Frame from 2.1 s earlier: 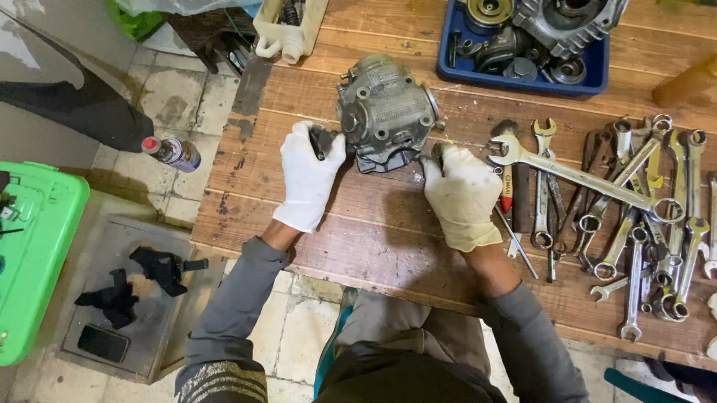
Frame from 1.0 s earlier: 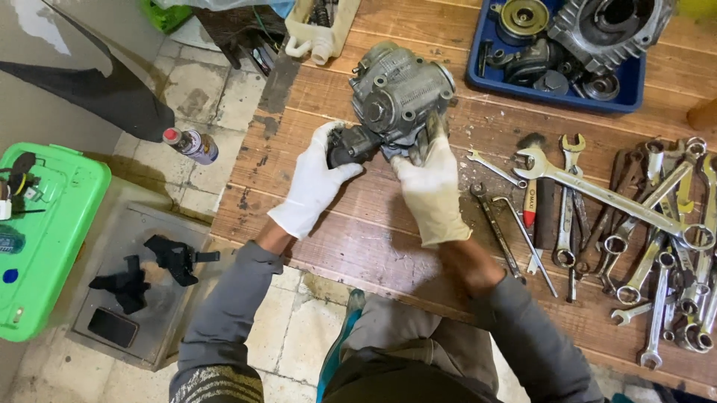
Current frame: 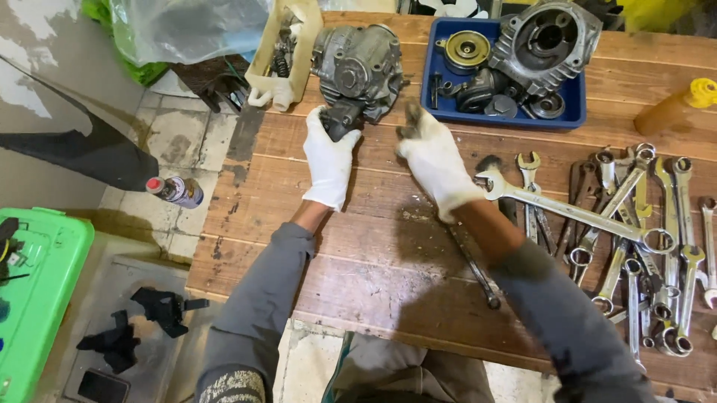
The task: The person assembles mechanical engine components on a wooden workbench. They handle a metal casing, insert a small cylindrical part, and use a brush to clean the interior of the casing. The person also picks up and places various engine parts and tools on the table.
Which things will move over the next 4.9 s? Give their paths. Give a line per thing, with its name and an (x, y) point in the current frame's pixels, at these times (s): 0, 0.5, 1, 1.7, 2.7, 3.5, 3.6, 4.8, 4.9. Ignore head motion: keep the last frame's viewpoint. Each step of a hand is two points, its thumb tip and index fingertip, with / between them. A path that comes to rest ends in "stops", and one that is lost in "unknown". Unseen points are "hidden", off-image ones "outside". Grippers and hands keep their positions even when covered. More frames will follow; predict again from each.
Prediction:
grey cylinder head with dark intake pipe: (355, 69) (357, 49) (359, 53) (358, 51) (369, 63) (362, 81) (362, 81) (367, 53) (366, 53)
left hand: (359, 132)/(325, 108) (361, 109)/(325, 86) (358, 110)/(318, 80) (353, 109)/(316, 80) (390, 121)/(398, 98) (344, 106)/(327, 79) (343, 107)/(327, 80) (360, 117)/(324, 73) (360, 117)/(325, 74)
right hand: (396, 154)/(411, 100) (507, 364)/(534, 264) (440, 325)/(452, 298) (424, 326)/(430, 301) (434, 326)/(443, 303) (434, 319)/(438, 297) (431, 318)/(438, 296) (433, 312)/(455, 274) (440, 295)/(460, 253)

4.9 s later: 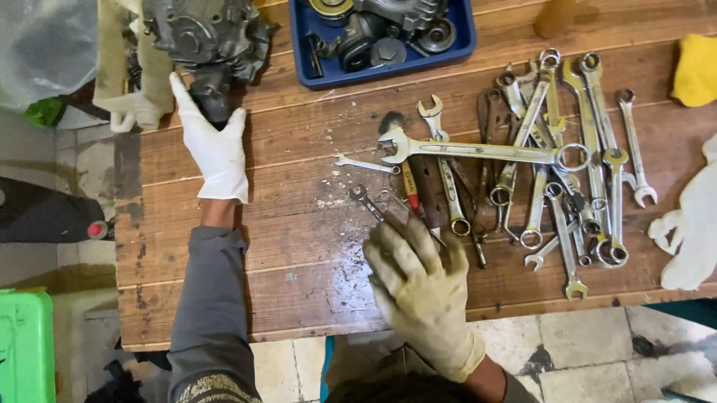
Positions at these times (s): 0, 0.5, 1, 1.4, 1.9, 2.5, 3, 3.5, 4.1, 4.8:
silver finned engine casing with round opening: (403, 9) (403, 9) (403, 9) (403, 9) (403, 9) (403, 9) (403, 9) (403, 9) (403, 9) outside
large silver combination wrench: (482, 151) (482, 151) (482, 151) (482, 151) (482, 151) (482, 151) (475, 145) (516, 159) stops
small silver combination wrench: (367, 165) (367, 165) (375, 157) (375, 159) (370, 164) (491, 162) (483, 159) hidden hidden hidden
dark double ring wrench: (379, 215) (394, 206) (409, 198) (421, 214) stops
left hand: (239, 109)/(168, 75) (238, 108)/(164, 72) (364, 166)/(371, 145) (343, 167)/(364, 149) (329, 190)/(359, 165) (458, 153)/(490, 131) (435, 166)/(480, 132) (482, 148)/(525, 163) (496, 111)/(549, 83) outside
right hand: (368, 280)/(367, 237) (396, 230)/(385, 210) (406, 228)/(402, 209) (450, 278)/(460, 259) (465, 289)/(469, 273) (473, 291)/(477, 281) (479, 287)/(477, 279) (475, 279)/(472, 275) (469, 283)/(467, 281) (466, 285)/(463, 282)

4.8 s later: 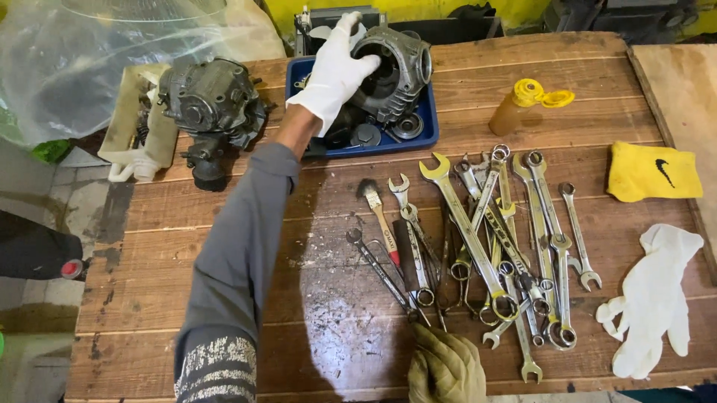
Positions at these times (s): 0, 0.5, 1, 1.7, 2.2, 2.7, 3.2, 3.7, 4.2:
grey cylinder head with dark intake pipe: (211, 104) (211, 104) (211, 104) (219, 102) (216, 105) (219, 107) (217, 109) (215, 119) (213, 129)
left hand: (377, 60)/(359, 12) (381, 58)/(372, 18) (382, 59)/(368, 12) (233, 114)/(186, 63) (221, 116)/(195, 71) (226, 116)/(188, 68) (222, 129)/(169, 79) (234, 157)/(177, 131) (224, 176)/(198, 159)

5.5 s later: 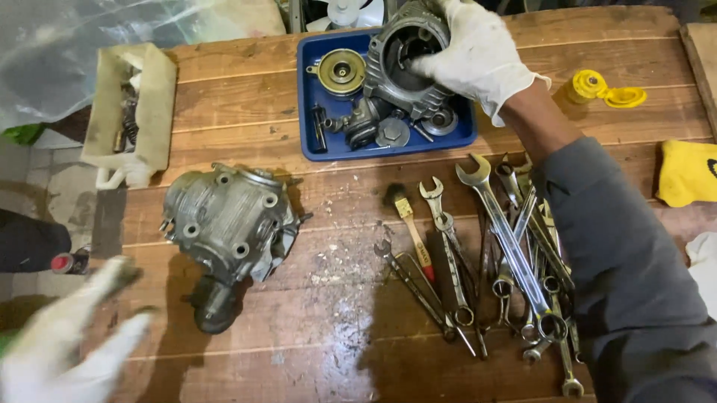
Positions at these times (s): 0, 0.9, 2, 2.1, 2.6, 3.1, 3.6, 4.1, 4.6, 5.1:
silver finned engine casing with round opening: (414, 62) (425, 38) (417, 43) (414, 57) (405, 64) (384, 82) hidden hidden hidden hidden
spark plug: hidden hidden (423, 127) (419, 144) (267, 180) (240, 207) (281, 259) (298, 251) (280, 253) (274, 247)
left hand: (147, 325)/(126, 253) (401, 113)/(423, 111) (397, 141)/(410, 146) (386, 151)/(398, 152) (255, 198)/(265, 197) (235, 229)/(237, 215) (269, 262)/(274, 247) (258, 239)/(216, 182) (239, 247)/(215, 185) (238, 246)/(214, 188)
right hand: (415, 64)/(423, 15) (426, 21)/(447, 22) (417, 29)/(439, 16) (421, 41)/(420, 26) (408, 53)/(425, 30) (337, 149)/(332, 118) (293, 253)/(289, 236) (308, 263)/(306, 231) (284, 259)/(285, 237) (271, 252)/(274, 235)

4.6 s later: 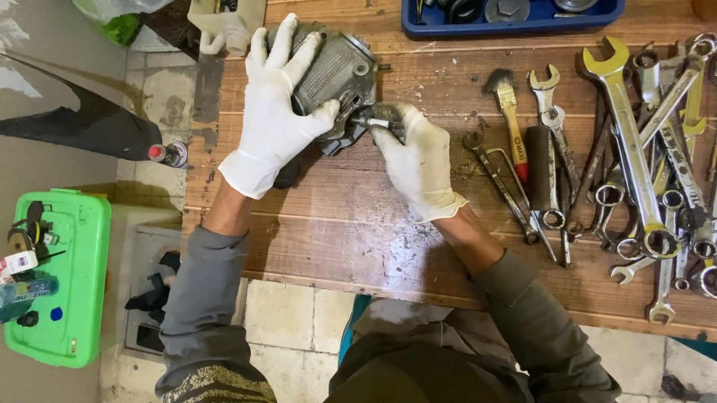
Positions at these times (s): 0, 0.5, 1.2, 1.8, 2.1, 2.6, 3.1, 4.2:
spark plug: (372, 122) (363, 120) (359, 121) stops
right hand: (375, 129)/(379, 105) (360, 125)/(366, 107) (357, 126)/(364, 112) (359, 128)/(362, 112) (358, 127)/(364, 119) (361, 128)/(367, 113) (351, 131)/(375, 120) (363, 119)/(371, 126)

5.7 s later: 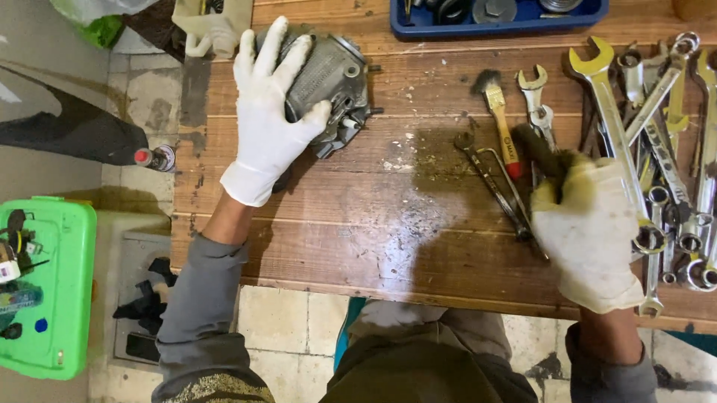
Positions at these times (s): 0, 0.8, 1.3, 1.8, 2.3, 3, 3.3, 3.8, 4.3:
dark tubular spark plug socket: (538, 154) (484, 158) (469, 146) (402, 120) (371, 128) (368, 127) stops
right hand: (552, 182)/(567, 176) (505, 173)/(474, 134) (451, 178)/(475, 88) (396, 131)/(429, 106) (369, 144)/(374, 125) (363, 141)/(378, 118) (364, 143)/(379, 133) (361, 129)/(381, 138) (368, 142)/(384, 133)

